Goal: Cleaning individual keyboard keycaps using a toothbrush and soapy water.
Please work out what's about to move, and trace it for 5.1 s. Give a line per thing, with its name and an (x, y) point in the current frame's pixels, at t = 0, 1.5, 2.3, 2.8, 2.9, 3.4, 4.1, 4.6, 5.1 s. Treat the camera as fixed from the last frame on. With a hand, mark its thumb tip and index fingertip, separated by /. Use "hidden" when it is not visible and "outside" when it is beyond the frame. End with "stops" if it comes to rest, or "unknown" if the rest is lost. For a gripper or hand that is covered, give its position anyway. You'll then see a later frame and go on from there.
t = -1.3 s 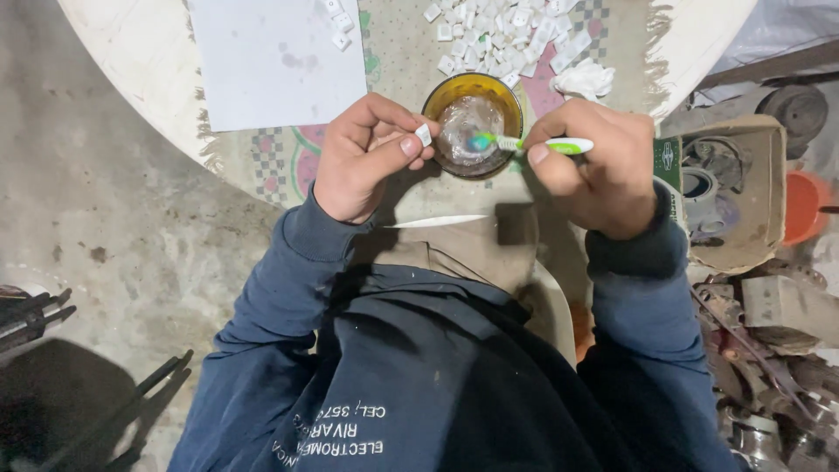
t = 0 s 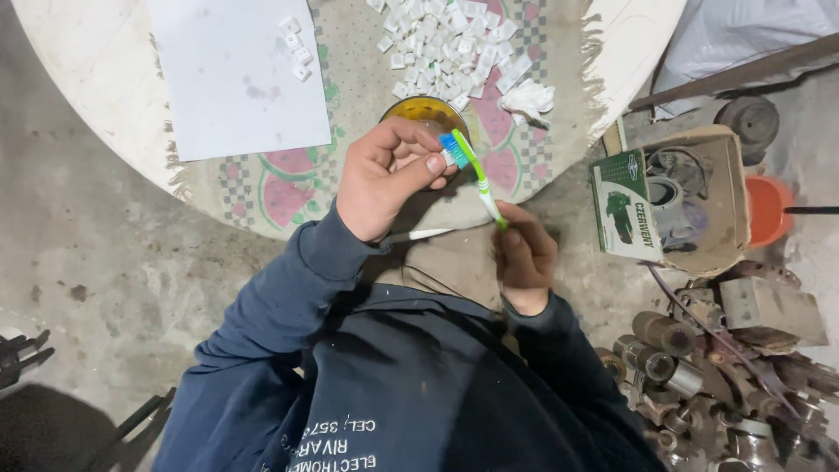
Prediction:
green and white toothbrush: (480, 180) (486, 166) (494, 167) (481, 172) (475, 172) (484, 179) (489, 200) (505, 192) (488, 197)
white keycap: (447, 157) (462, 122) (467, 144) (454, 138) (450, 139) (456, 151) (464, 174) (461, 174) (454, 167)
left hand: (434, 160)/(432, 145) (454, 134)/(443, 111) (455, 151)/(448, 114) (451, 147)/(448, 114) (448, 148)/(443, 116) (458, 167)/(449, 124) (461, 181)/(453, 140) (455, 186)/(453, 158) (454, 184)/(452, 151)
right hand: (514, 235)/(504, 209) (514, 217)/(515, 194) (525, 219)/(525, 195) (505, 219)/(509, 195) (502, 218)/(506, 195) (515, 224)/(512, 203) (519, 234)/(518, 216) (532, 223)/(530, 212) (524, 227)/(522, 212)

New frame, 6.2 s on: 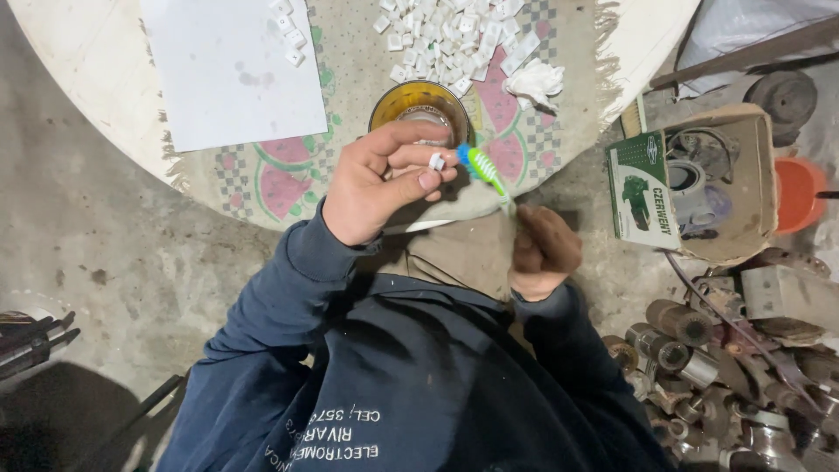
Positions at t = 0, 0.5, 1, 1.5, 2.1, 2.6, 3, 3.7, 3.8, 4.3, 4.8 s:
green and white toothbrush: (493, 180) (477, 197) (486, 193) (487, 192) (490, 188) (486, 192) (498, 193) (445, 150) (451, 161) (467, 163) (467, 163)
white keycap: (437, 163) (441, 156) (449, 163) (459, 170) (464, 175) (453, 167) (452, 155) (392, 132) (393, 139) (404, 164) (449, 193)
crumpled white tissue: (534, 83) (534, 83) (534, 83) (534, 83) (534, 83) (534, 83) (534, 83) (534, 83) (534, 83) (547, 95) (482, 232)
left hand: (431, 174)/(439, 142) (442, 171)/(443, 144) (452, 179)/(455, 155) (461, 184)/(467, 167) (462, 187)/(470, 161) (454, 176)/(470, 157) (451, 169)/(460, 147) (381, 148)/(386, 127) (385, 150)/(386, 130) (404, 179)/(413, 155) (460, 224)/(484, 208)
right hand: (529, 230)/(528, 206) (506, 242)/(507, 222) (511, 237)/(509, 219) (511, 237)/(512, 214) (509, 235)/(511, 213) (508, 233)/(508, 214) (521, 242)/(519, 219) (488, 157)/(479, 140) (489, 156)/(479, 124) (555, 114)/(561, 103) (489, 232)/(498, 228)

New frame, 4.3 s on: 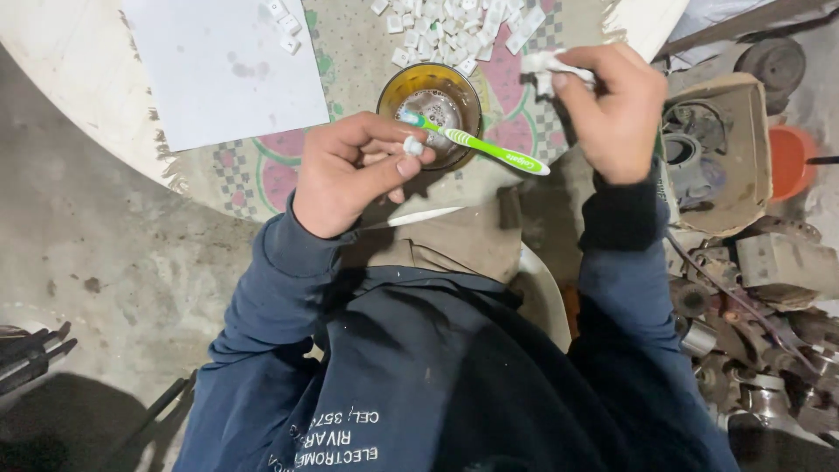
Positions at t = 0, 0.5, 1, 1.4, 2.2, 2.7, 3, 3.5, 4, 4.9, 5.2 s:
white keycap: (412, 147) (459, 174) (508, 202) hidden hidden (486, 225) (488, 229) (490, 231) hidden hidden (485, 237)
crumpled white tissue: (551, 68) (495, 212) (533, 205) (507, 215) (506, 225) (499, 233) (501, 236) (507, 223) (503, 230) (495, 237) (497, 245)
left hand: (412, 163)/(419, 137) (473, 205)/(498, 187) (490, 205)/(505, 191) (495, 205)/(500, 195) (486, 225)/(487, 205) (479, 235)/(488, 220) (477, 232)/(486, 220) (480, 235)/(486, 222) (475, 237)/(483, 223) (475, 237)/(478, 220) (477, 243)/(481, 227)
right hand: (560, 87)/(566, 76) (503, 212)/(513, 206) (544, 209)/(556, 194) (513, 213)/(520, 195) (515, 223)/(518, 204) (506, 236)/(501, 224) (505, 235)/(505, 220) (513, 221)/(511, 208) (504, 229)/(508, 211) (494, 238)/(507, 221) (493, 243)/(509, 226)

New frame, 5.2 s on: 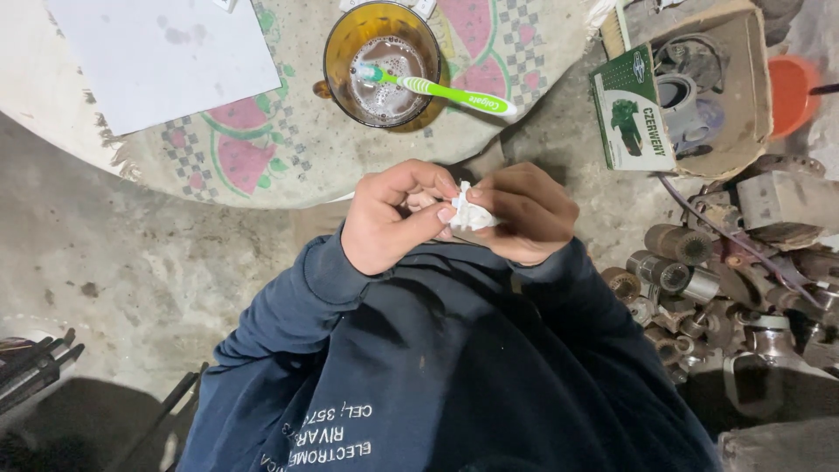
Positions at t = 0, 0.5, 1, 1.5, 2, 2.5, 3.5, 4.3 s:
white keycap: (456, 203) (449, 189) (451, 191) (453, 192) (452, 197) (447, 213) (431, 242) hidden
crumpled white tissue: (471, 211) (476, 197) (468, 201) (492, 198) (473, 204) (477, 210) (505, 218) (528, 201)
left hand: (448, 210)/(452, 192) (440, 199)/(440, 182) (446, 206)/(442, 188) (444, 199)/(446, 184) (444, 206)/(442, 186) (431, 212)/(440, 200) (417, 243)/(421, 226) (235, 46)/(226, 38)
right hand: (465, 209)/(479, 189) (476, 200)/(488, 182) (460, 203)/(480, 185) (480, 198)/(498, 183) (462, 201)/(487, 189) (466, 211)/(485, 193) (486, 226)/(508, 205) (525, 205)/(537, 187)

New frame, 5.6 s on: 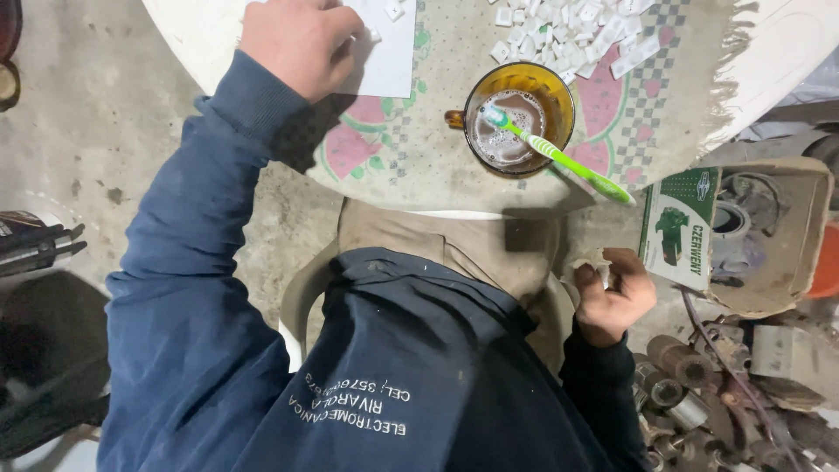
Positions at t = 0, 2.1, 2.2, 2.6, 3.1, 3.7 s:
white keycap: (374, 35) hidden (351, 11) hidden hidden hidden

